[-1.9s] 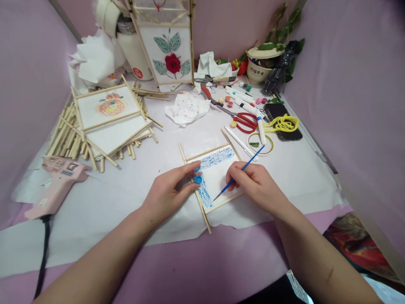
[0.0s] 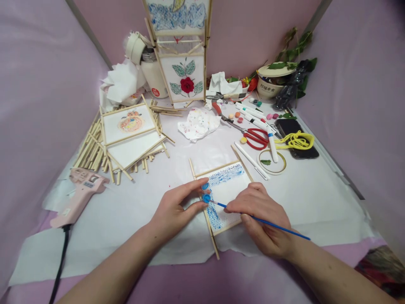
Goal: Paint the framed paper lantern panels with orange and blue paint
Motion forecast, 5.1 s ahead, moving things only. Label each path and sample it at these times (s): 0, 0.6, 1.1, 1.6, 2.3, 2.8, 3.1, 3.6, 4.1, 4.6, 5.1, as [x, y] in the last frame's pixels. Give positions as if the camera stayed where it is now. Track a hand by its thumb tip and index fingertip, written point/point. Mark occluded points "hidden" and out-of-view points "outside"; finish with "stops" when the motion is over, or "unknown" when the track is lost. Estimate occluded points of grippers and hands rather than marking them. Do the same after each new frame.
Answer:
blue paintbrush: [259, 220] [262, 187] [249, 217] [250, 215] [248, 215] [246, 216] [250, 214] [249, 212] [261, 203] [259, 194] [266, 190]
small blue paint pot with lid: [206, 196] [199, 186] [199, 187] [200, 187] [199, 187] [200, 187] [200, 187] [200, 188] [200, 188] [200, 188] [204, 193]
left hand: [207, 204]/[207, 181] [201, 194]/[198, 170] [201, 195]/[198, 171] [201, 195]/[198, 171] [202, 194]/[199, 171] [201, 195]/[198, 171] [201, 195]/[198, 172] [202, 195]/[198, 171] [203, 195]/[199, 171] [203, 195]/[200, 172] [206, 201]/[205, 176]
right hand: [245, 216]/[229, 212] [251, 187]/[240, 188] [236, 207]/[227, 204] [237, 204]/[230, 203] [236, 205]/[228, 203] [234, 206]/[226, 204] [237, 205]/[229, 205] [239, 205]/[230, 206] [248, 202]/[239, 207] [249, 194]/[238, 199] [259, 189]/[250, 192]

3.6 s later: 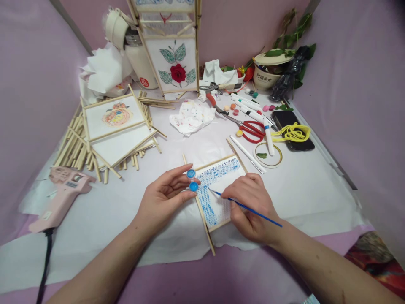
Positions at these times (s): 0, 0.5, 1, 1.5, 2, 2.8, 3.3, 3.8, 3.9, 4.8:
blue paintbrush: [245, 208] [257, 198] [255, 188] [263, 185] [258, 201] [266, 181] [251, 181] [251, 181] [250, 183] [251, 189]
small blue paint pot with lid: [193, 184] [193, 184] [193, 184] [198, 190] [202, 194] stops
left hand: [196, 192]/[191, 167] [196, 192]/[192, 167] [197, 192]/[193, 167] [200, 197]/[199, 172] [202, 204]/[203, 178] [202, 201]/[202, 176] stops
right hand: [235, 201]/[225, 203] [244, 198]/[235, 203] [245, 189]/[234, 195] [255, 184]/[246, 187] [242, 201]/[231, 202] [254, 180]/[245, 184] [240, 180]/[233, 183] [241, 181]/[234, 184] [241, 183]/[234, 188] [241, 189]/[235, 196]

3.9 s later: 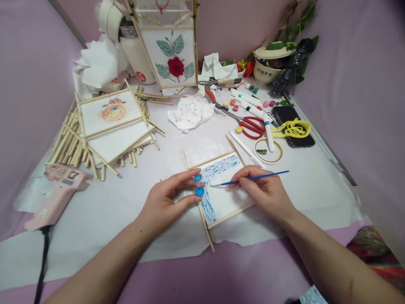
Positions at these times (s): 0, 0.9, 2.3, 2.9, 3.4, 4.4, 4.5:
blue paintbrush: [250, 179] [250, 185] [266, 193] [260, 200] [265, 183] [252, 190] [253, 188]
right hand: [240, 179]/[233, 184] [241, 185]/[234, 193] [252, 195]/[241, 196] [244, 202]/[233, 201] [253, 183]/[241, 186] [243, 188]/[236, 200] [243, 188]/[236, 198]

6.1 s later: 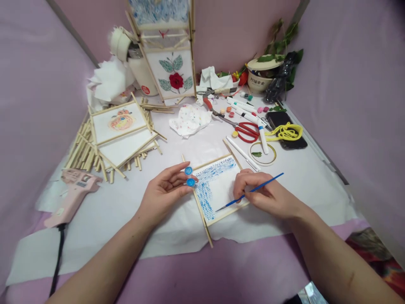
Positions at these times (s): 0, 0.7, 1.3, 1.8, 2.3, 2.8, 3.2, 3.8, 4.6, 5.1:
blue paintbrush: [249, 193] [261, 135] [248, 167] [246, 166] [255, 164] [242, 166] [240, 168] [240, 172] [251, 168] [250, 172]
small blue paint pot with lid: [190, 180] [196, 166] [200, 173] [202, 174] [200, 172] [197, 170] [199, 170] [199, 170] [203, 174] [204, 175]
left hand: [192, 188]/[189, 165] [201, 172]/[192, 149] [206, 180]/[198, 158] [207, 181]/[200, 159] [206, 180]/[198, 158] [204, 176]/[195, 155] [204, 177]/[195, 156] [204, 177]/[196, 156] [207, 181]/[202, 160] [208, 182]/[202, 160]
right hand: [247, 196]/[239, 202] [263, 133]/[254, 133] [247, 169]/[231, 172] [245, 168]/[230, 171] [254, 164]/[238, 168] [242, 163]/[232, 175] [238, 165]/[231, 178] [238, 167]/[233, 180] [249, 169]/[235, 171] [248, 173]/[235, 174]

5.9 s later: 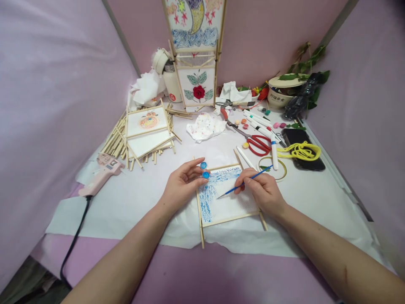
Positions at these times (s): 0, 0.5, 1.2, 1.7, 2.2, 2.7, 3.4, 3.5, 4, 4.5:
blue paintbrush: [244, 182] [243, 181] [252, 182] [255, 180] [251, 181] [252, 181] [245, 180] [245, 182] [244, 185] [242, 184]
small blue paint pot with lid: [205, 173] [205, 173] [210, 179] [211, 179] [211, 179] [211, 180] [208, 177] stops
left hand: [209, 180]/[205, 160] [208, 181]/[205, 160] [212, 186]/[211, 165] [212, 186]/[211, 166] [212, 187]/[211, 166] [212, 187]/[212, 166] [211, 185]/[209, 163] stops
right hand: [243, 178]/[234, 189] [242, 179]/[233, 190] [251, 181]/[237, 181] [252, 180]/[239, 180] [250, 181]/[236, 181] [252, 181]/[238, 181] [243, 178]/[232, 187] [243, 179]/[233, 191] [243, 180]/[234, 194] [241, 182]/[232, 194]

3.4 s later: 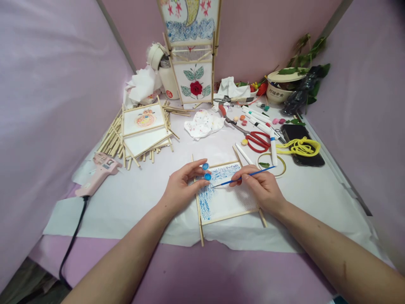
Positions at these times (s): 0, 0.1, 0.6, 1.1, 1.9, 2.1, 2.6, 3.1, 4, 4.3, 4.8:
blue paintbrush: [244, 177] [244, 179] [243, 183] [241, 181] [240, 186] [240, 186] [253, 174] [283, 192] [256, 197] [251, 204] [247, 203]
small blue paint pot with lid: [207, 175] [207, 175] [207, 175] [207, 175] [207, 174] [207, 175] [206, 173] [203, 170] [208, 161] [209, 164] [212, 168]
left hand: [210, 183]/[207, 161] [210, 183]/[207, 161] [209, 183]/[207, 161] [209, 183]/[208, 161] [209, 183]/[208, 161] [209, 183]/[208, 161] [208, 180]/[205, 159] [205, 177]/[201, 156] [209, 167]/[207, 148] [209, 170]/[209, 151] [210, 174]/[213, 154]
right hand: [242, 175]/[231, 185] [242, 176]/[232, 188] [242, 178]/[233, 192] [240, 179]/[231, 192] [239, 181]/[230, 196] [240, 181]/[231, 195] [253, 168]/[241, 181] [282, 187]/[264, 181] [254, 204]/[241, 187] [248, 206]/[235, 190] [245, 205]/[231, 190]

